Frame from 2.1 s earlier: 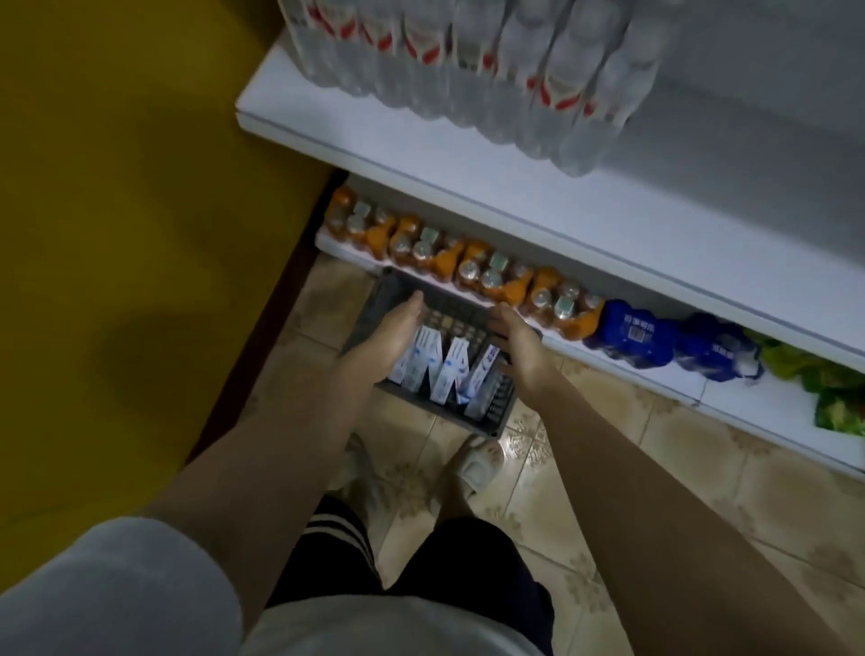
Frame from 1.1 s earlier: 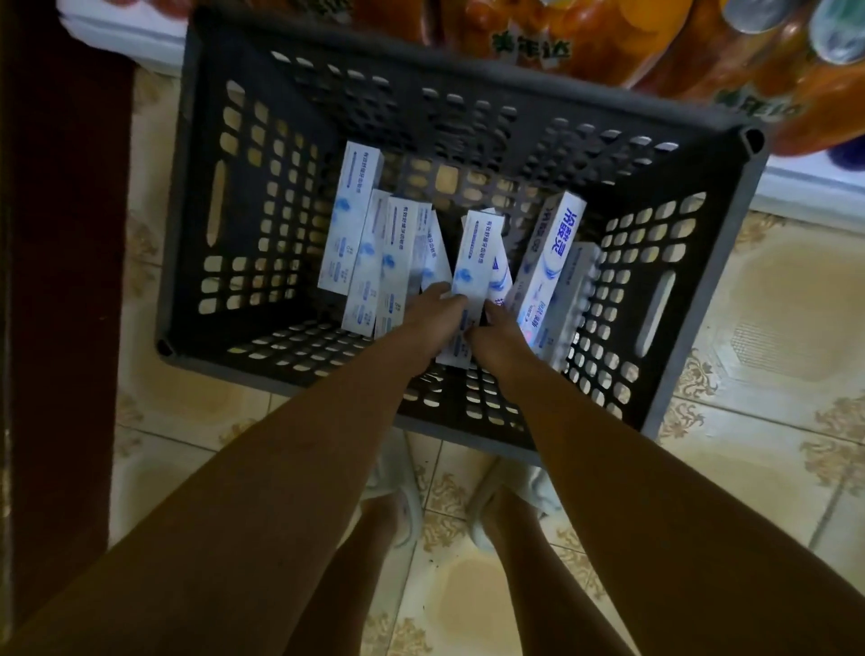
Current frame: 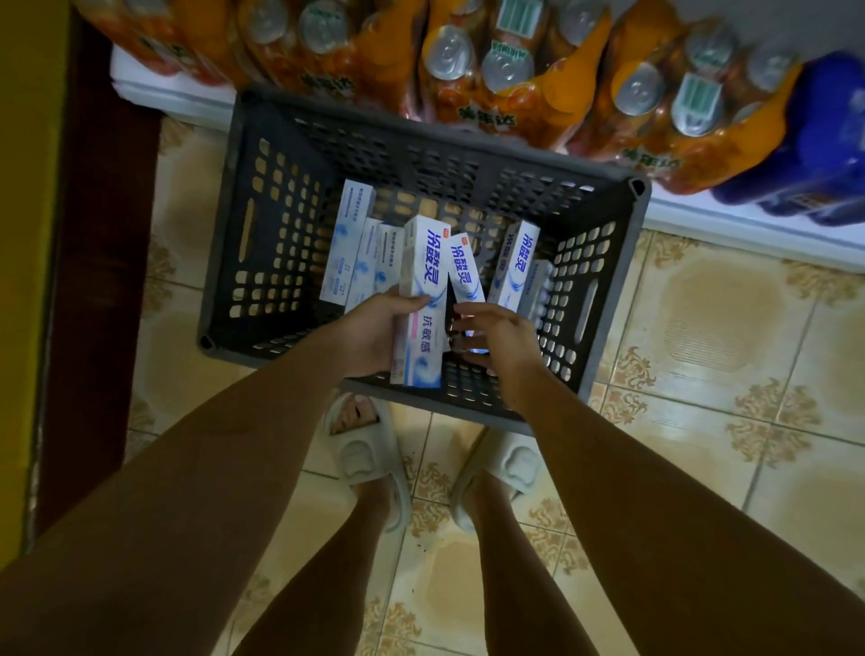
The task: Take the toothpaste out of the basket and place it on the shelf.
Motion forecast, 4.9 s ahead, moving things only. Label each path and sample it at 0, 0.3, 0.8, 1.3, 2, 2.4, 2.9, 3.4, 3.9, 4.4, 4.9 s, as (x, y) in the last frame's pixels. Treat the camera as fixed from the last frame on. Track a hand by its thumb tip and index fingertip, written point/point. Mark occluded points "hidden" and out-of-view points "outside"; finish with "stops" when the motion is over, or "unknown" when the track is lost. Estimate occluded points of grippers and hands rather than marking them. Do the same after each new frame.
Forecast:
white and blue toothpaste box: (422, 302) (404, 261) hidden hidden hidden hidden hidden hidden hidden hidden hidden
left hand: (432, 304)/(444, 293) (409, 289)/(428, 250) unknown
right hand: (473, 322)/(453, 311) (424, 273)/(422, 282) unknown

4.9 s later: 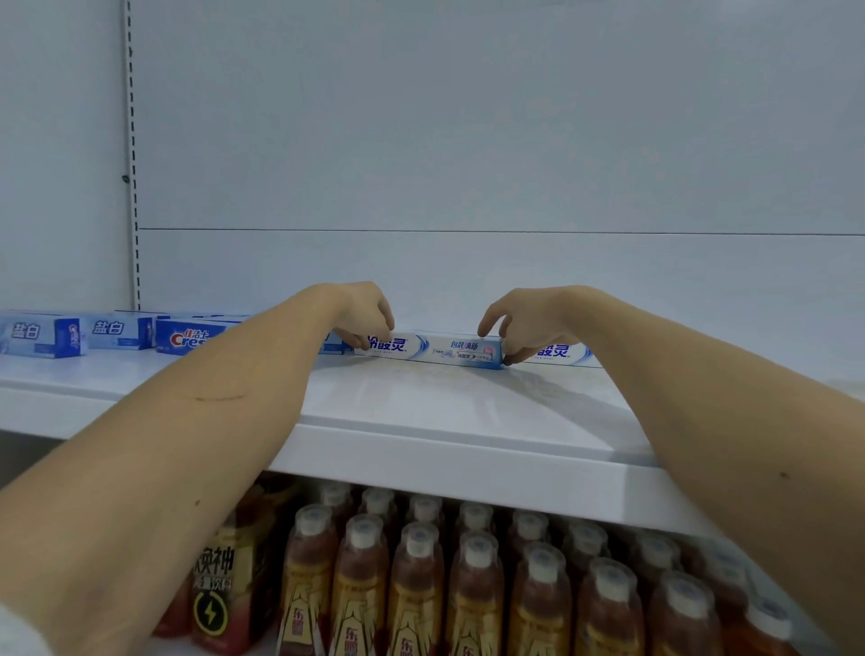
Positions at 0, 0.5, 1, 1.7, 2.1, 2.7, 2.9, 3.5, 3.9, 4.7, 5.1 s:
left hand: (388, 334)/(390, 330) (404, 262)/(390, 268) (317, 210)/(341, 257) outside/(14, 619) outside outside outside outside outside outside outside
right hand: (508, 347)/(482, 339) (509, 270)/(499, 273) (486, 223)/(458, 247) outside/(171, 633) outside outside unknown

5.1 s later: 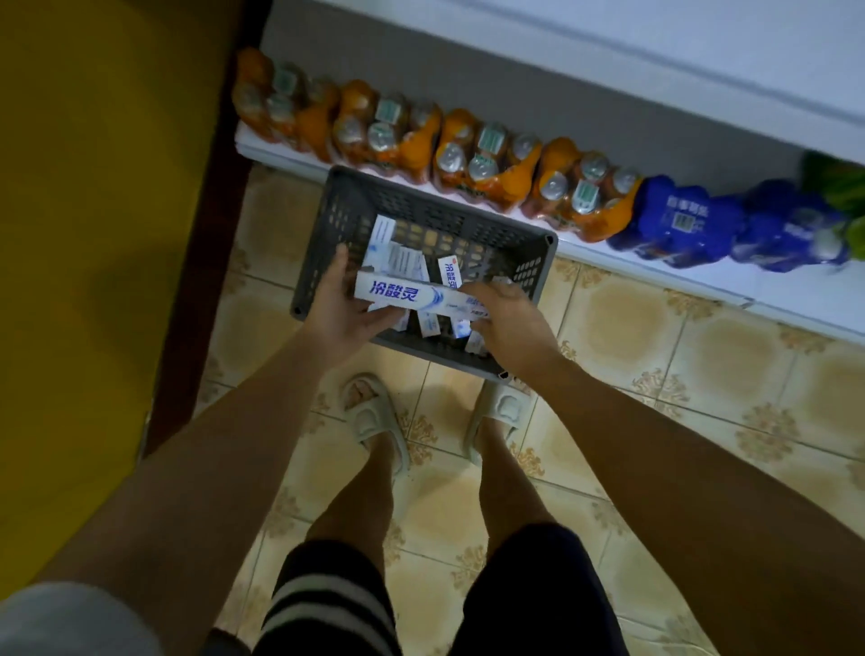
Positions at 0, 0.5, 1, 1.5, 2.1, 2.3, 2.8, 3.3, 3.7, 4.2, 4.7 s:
white and blue toothpaste box: (422, 296) (263, 197) hidden hidden hidden hidden hidden hidden hidden hidden hidden
left hand: (355, 254)/(389, 275) (58, 215)/(130, 147) unknown
right hand: (479, 319)/(467, 283) (398, 265)/(463, 118) unknown

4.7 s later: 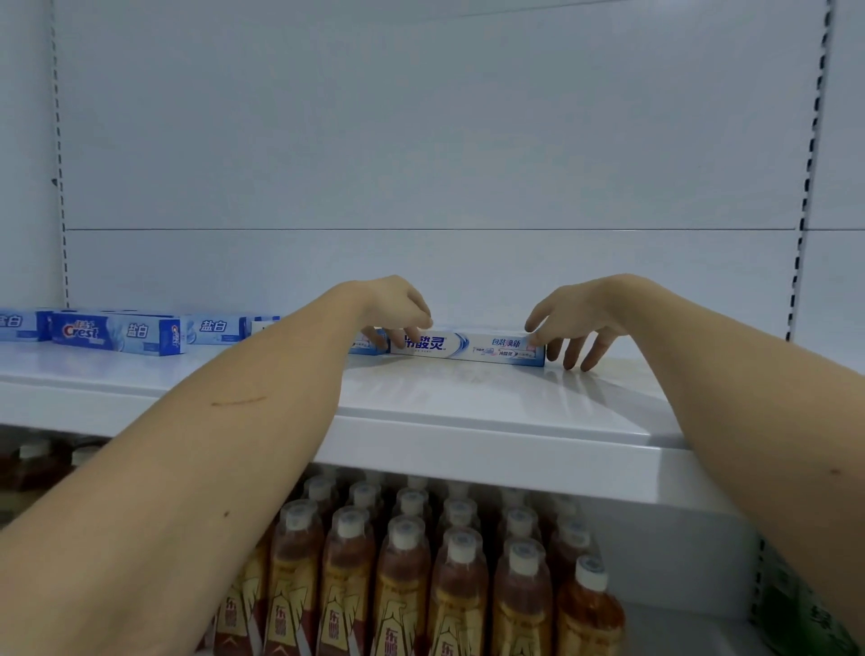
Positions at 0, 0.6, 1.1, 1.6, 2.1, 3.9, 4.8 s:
left hand: (430, 318)/(429, 321) (344, 239)/(354, 280) outside/(71, 271) outside outside outside outside
right hand: (529, 343)/(528, 334) (456, 229)/(461, 249) (218, 192)/(241, 235) outside outside outside outside

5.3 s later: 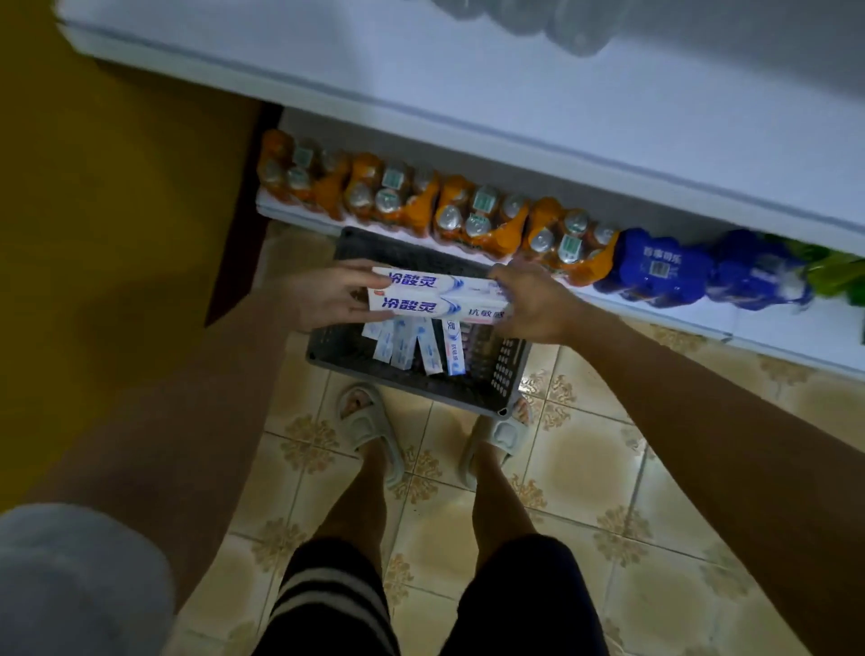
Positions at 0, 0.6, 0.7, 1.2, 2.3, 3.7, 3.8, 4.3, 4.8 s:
left hand: (387, 286)/(391, 278) outside unknown
right hand: (487, 331)/(485, 285) outside unknown

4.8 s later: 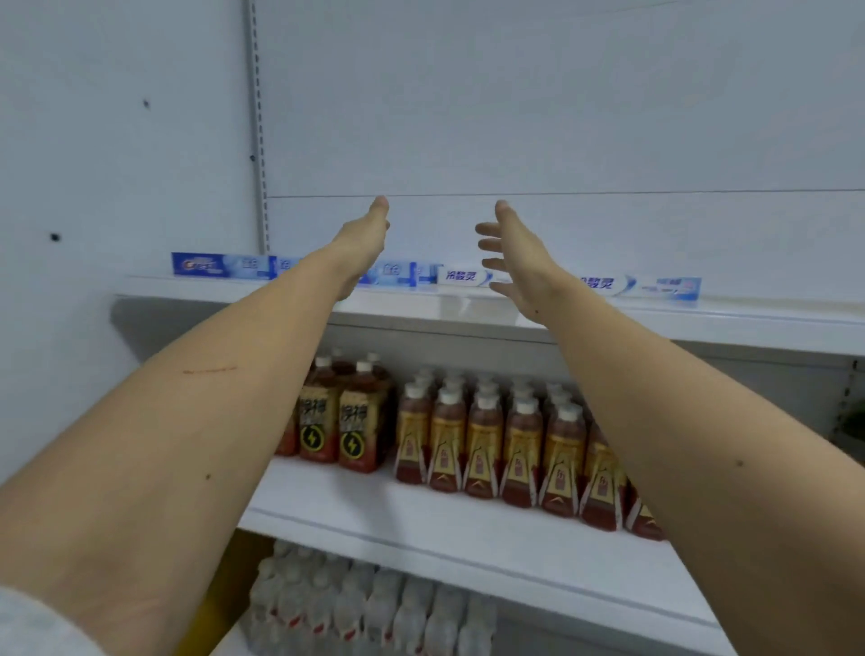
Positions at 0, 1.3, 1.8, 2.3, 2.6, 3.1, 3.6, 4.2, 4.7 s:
white and blue toothpaste box: outside outside outside outside outside outside outside outside (222, 655)
left hand: (377, 200)/(385, 226) outside outside outside outside outside outside outside outside/(161, 630)
right hand: (493, 208)/(469, 233) outside outside outside outside outside outside outside (285, 648)/(298, 617)

